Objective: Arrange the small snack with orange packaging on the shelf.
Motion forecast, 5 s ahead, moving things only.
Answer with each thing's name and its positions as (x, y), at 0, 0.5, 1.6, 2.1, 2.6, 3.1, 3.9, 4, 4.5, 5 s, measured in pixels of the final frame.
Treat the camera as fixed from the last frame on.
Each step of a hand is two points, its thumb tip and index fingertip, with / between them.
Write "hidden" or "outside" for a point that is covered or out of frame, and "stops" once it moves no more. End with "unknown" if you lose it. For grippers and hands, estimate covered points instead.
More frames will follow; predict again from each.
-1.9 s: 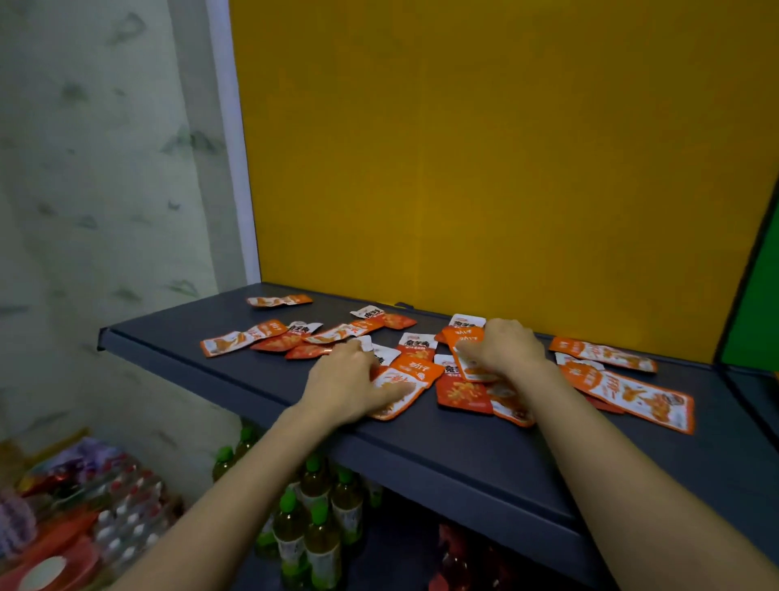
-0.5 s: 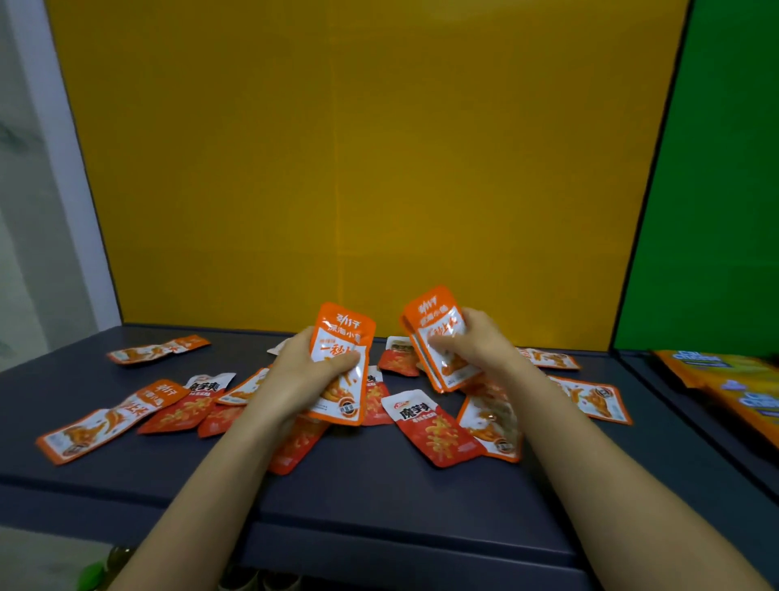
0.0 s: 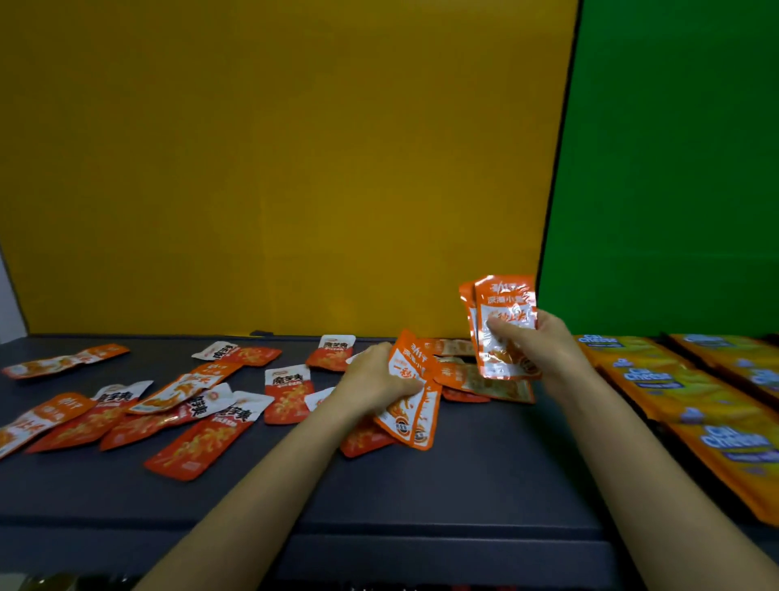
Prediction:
small orange snack packet: (506, 327) (518, 352) outside hidden hidden outside outside outside outside outside
small orange snack packet: (477, 327) (489, 350) outside outside outside outside outside outside outside outside
small orange snack packet: (405, 384) (407, 395) (587, 398) outside outside outside outside outside outside outside
small orange snack packet: (424, 412) (413, 424) (611, 461) outside outside outside outside outside outside outside
left hand: (424, 381)/(404, 367) (430, 392)/(381, 349) (594, 375)/(594, 377) outside outside outside outside outside outside outside
right hand: (487, 321)/(496, 319) (499, 344)/(508, 337) outside outside unknown

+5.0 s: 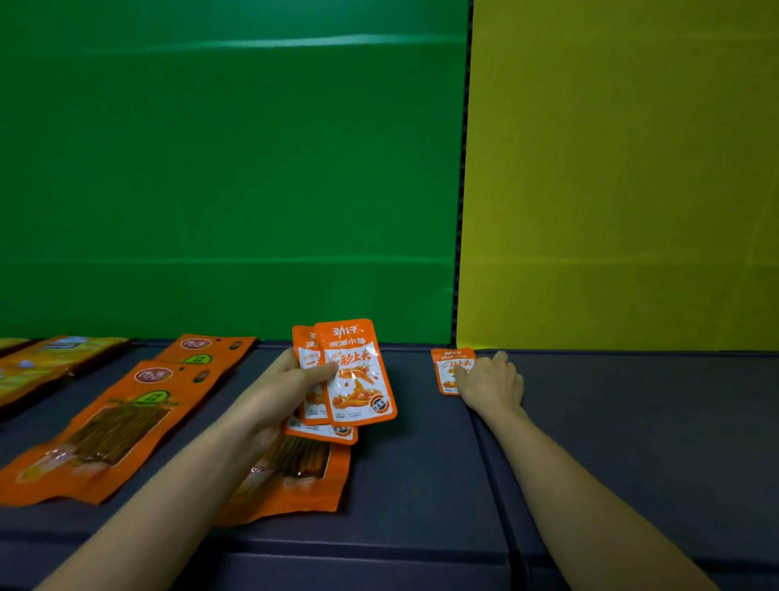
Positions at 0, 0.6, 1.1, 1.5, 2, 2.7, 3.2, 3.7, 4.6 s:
small orange snack packet: (355, 370) (464, 373) (467, 411) (472, 406) (472, 406) (472, 406) (472, 406) (472, 406) hidden
small orange snack packet: (313, 373) (381, 377) (374, 395) (422, 430) (574, 428) (557, 361) (557, 371) (561, 374) hidden
small orange snack packet: (320, 422) (379, 424) (359, 442) (402, 486) (477, 482) (467, 454) (473, 472) (478, 473) hidden
left hand: (339, 363)/(339, 361) (392, 367)/(391, 366) (378, 388)/(377, 387) (424, 418)/(414, 400) (468, 438)/(461, 422) (462, 403)/(434, 383) (468, 423)/(428, 387) (481, 425)/(421, 377) outside
right hand: (462, 361)/(484, 368) (462, 359)/(464, 376) (470, 389)/(495, 411) (471, 371)/(469, 419) (587, 416)/(586, 417) (564, 349)/(575, 353) (565, 357)/(572, 359) (578, 343)/(580, 337) outside

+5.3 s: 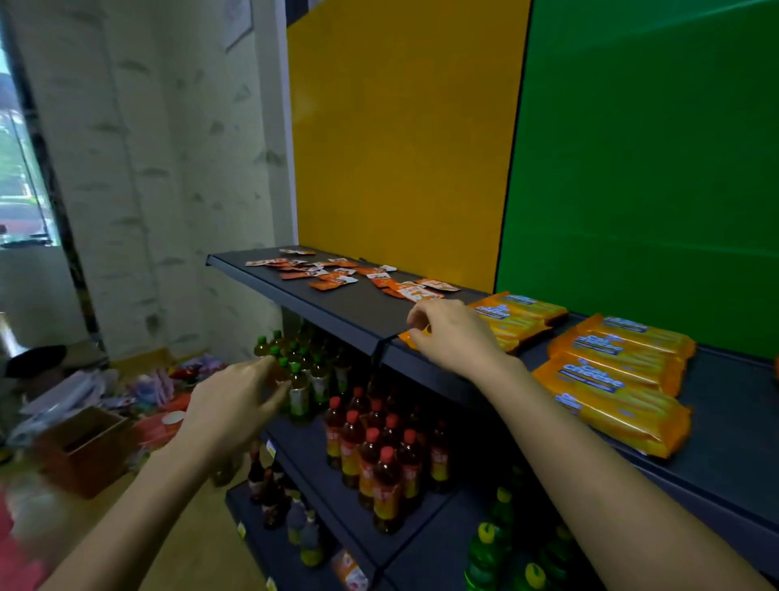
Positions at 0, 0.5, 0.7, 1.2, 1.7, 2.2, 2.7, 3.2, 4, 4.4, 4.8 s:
small orange snack packet: (416, 291) (416, 291) (412, 291) (421, 296) (430, 276) (429, 285) (412, 247) (386, 253) (329, 237) (320, 243) (323, 245)
small orange snack packet: (437, 285) (437, 285) (437, 285) (437, 285) (436, 283) (445, 295) (430, 259) (400, 266) (348, 249) (340, 256) (344, 258)
small orange snack packet: hidden (309, 263) (309, 263) (309, 263) (309, 263) (309, 263) (318, 261) (322, 260) (265, 262) (257, 247) (298, 252)
small orange snack packet: (265, 262) (265, 262) (265, 262) (265, 262) (265, 262) (265, 262) (265, 262) (265, 262) (262, 267) (259, 252) (299, 257)
left hand: (292, 371)/(278, 372) (312, 293)/(306, 293) (315, 287)/(311, 289) (332, 268)/(330, 269) (346, 270)/(344, 272) (317, 253)/(320, 254) (317, 264)/(312, 261) (320, 268)/(312, 253) (272, 262)/(268, 259) (266, 248)/(266, 240) (302, 248)/(299, 246)
right hand: (410, 324)/(406, 317) (412, 285)/(418, 283) (411, 292)/(425, 285) (407, 296)/(427, 288) (424, 275)/(432, 271) (419, 284)/(434, 287) (407, 245)/(418, 243) (378, 249)/(393, 249) (323, 234)/(333, 231) (315, 240)/(325, 238) (320, 241)/(329, 239)

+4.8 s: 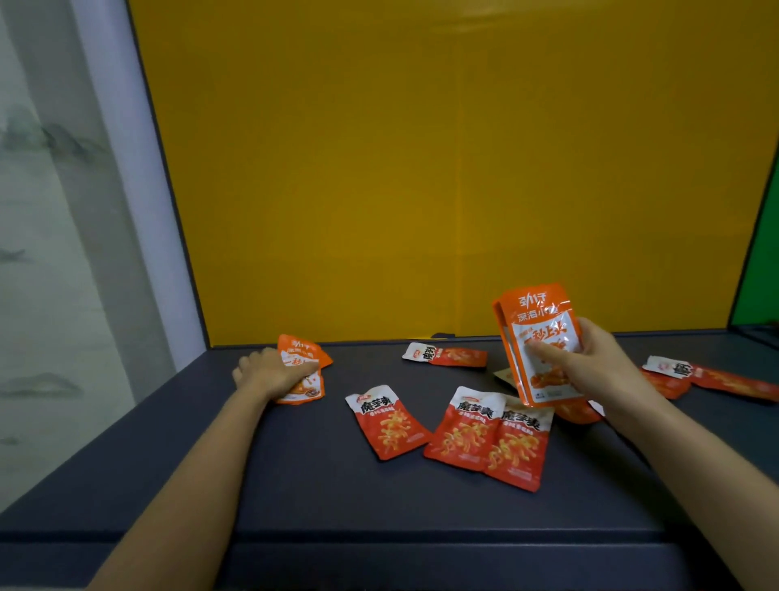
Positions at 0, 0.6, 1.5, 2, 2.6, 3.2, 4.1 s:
small orange snack packet: (544, 345) (615, 349) hidden hidden hidden hidden outside
small orange snack packet: (516, 351) (553, 352) hidden hidden hidden hidden outside
small orange snack packet: (298, 369) (286, 351) outside outside outside outside outside
small orange snack packet: (303, 379) (302, 358) outside hidden outside hidden outside
small orange snack packet: (316, 357) (315, 355) outside outside outside outside outside
left hand: (316, 359)/(275, 354) (312, 343)/(300, 344) outside outside outside unknown
right hand: (526, 337)/(538, 324) (566, 337)/(572, 324) unknown

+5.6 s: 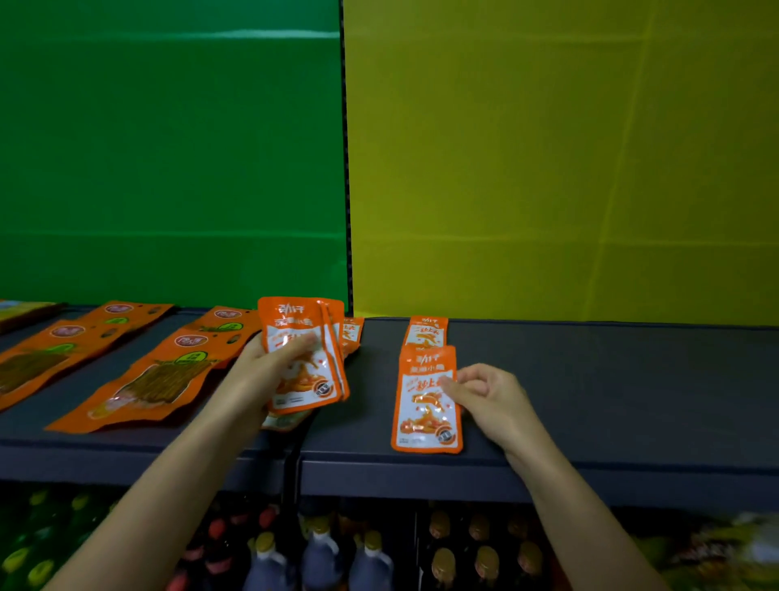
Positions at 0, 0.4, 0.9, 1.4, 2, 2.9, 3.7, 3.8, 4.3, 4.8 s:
small orange snack packet: (427, 400) (423, 416) (428, 412) stops
small orange snack packet: (298, 353) (305, 361) (378, 358) (508, 317) (515, 336) stops
small orange snack packet: (326, 352) (335, 360) (413, 360) (446, 313) (471, 328) (602, 351) (596, 391) (584, 401) (571, 405) (571, 405)
small orange snack packet: (338, 350) (345, 357) (423, 357) (473, 325) (504, 341) (527, 338) (531, 359) (530, 348) (531, 358) (531, 358)
left hand: (321, 331)/(315, 329) (329, 339)/(325, 340) (403, 345)/(403, 342) (462, 303)/(461, 306) (491, 319)/(487, 327) (512, 325)/(520, 323) (523, 346)/(505, 358) (521, 340)/(485, 349) (460, 350)/(429, 337) (178, 451)/(160, 444)
right hand: (439, 376)/(446, 381) (434, 385)/(453, 395) (444, 351)/(429, 362) (531, 307)/(522, 318) (538, 324)/(541, 330) (608, 330)/(612, 318) (592, 355)/(597, 338) (581, 364)/(586, 344) (572, 367)/(577, 349) (387, 388)/(371, 373)

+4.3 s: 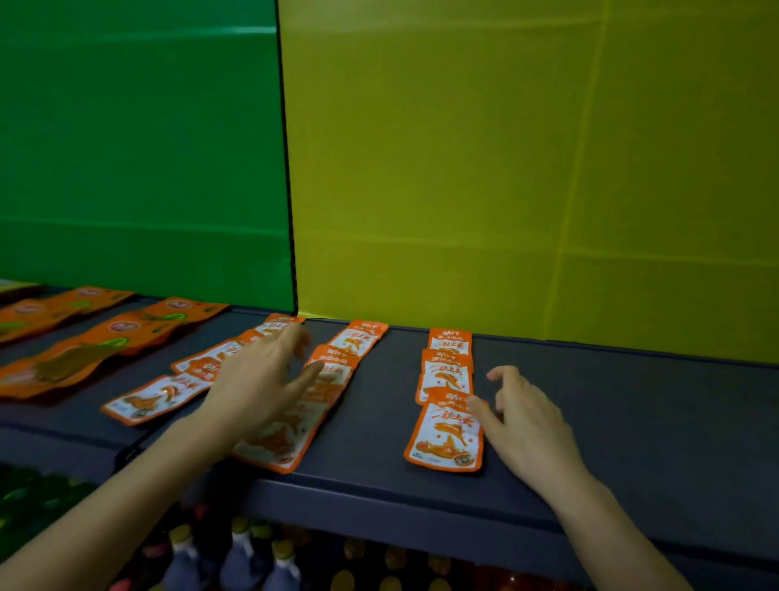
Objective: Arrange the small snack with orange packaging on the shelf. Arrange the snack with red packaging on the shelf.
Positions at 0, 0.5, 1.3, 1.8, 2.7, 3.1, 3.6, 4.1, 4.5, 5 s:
left hand: (331, 358)/(311, 341) outside outside outside outside outside outside outside outside outside
right hand: (468, 390)/(486, 369) (203, 390)/(200, 372) outside outside outside outside outside outside outside outside

